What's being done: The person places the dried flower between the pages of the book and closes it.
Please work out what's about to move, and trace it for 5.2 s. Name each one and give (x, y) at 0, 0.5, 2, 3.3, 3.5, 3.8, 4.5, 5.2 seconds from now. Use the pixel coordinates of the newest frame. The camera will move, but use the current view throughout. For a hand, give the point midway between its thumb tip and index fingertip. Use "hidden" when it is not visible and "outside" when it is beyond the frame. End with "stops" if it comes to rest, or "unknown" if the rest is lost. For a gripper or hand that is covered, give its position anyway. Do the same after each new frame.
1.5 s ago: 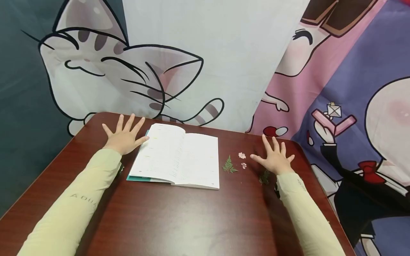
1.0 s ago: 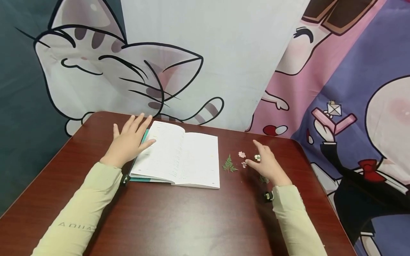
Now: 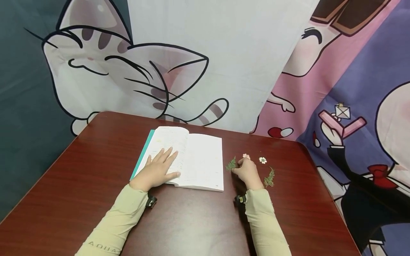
green pressed fern leaf: (231, 165) (230, 163) (226, 151) (193, 150) stops
right hand: (235, 168) (234, 169) (228, 158) (197, 155) (197, 156) (196, 156) (200, 156) (207, 175)

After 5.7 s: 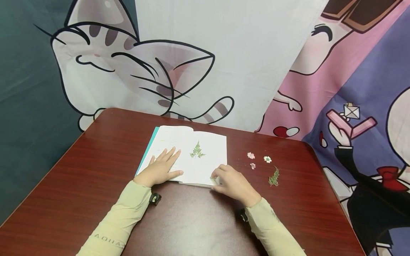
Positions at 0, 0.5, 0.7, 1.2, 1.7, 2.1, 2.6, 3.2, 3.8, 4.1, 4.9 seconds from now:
right hand: (212, 184) (215, 181) (216, 178) (220, 169) (226, 158) (222, 154) (216, 144) (204, 139) (189, 147) (187, 149) (185, 149)

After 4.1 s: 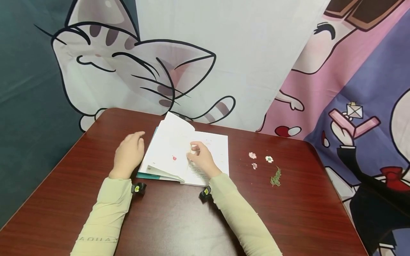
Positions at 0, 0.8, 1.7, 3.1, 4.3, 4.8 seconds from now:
left hand: (142, 135) (180, 154) (180, 161) unknown
right hand: (188, 149) (186, 149) (203, 150) (253, 154) stops

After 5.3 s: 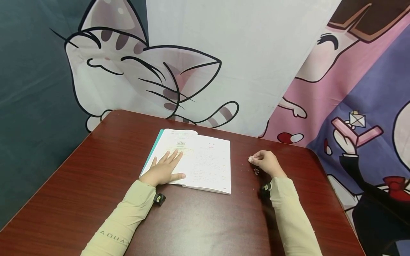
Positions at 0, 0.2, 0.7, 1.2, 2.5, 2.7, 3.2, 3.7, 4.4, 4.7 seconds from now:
pale pink dried flower: (250, 159) (249, 158) (243, 158) (230, 156) (202, 152) stops
right hand: (252, 161) (251, 161) (245, 159) (233, 157) (201, 153) (200, 154) (201, 153) (205, 151) (216, 172) (216, 184)

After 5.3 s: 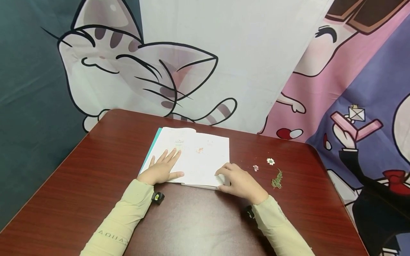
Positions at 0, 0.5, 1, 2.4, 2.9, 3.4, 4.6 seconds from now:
right hand: (217, 183) (217, 180) (220, 170) (211, 146) (194, 142) (189, 147) (190, 147)

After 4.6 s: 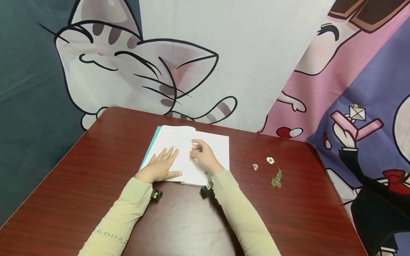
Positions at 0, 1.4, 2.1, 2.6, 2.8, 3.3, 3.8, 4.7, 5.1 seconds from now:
tiny dark pink dried flower: (255, 166) (255, 166) (254, 166) (254, 167) (253, 168) (251, 167) (250, 168) (247, 163) (242, 159)
right hand: (190, 146) (250, 155) (256, 167) (256, 169) (255, 169) (253, 168) (253, 170) (250, 165) (245, 160)

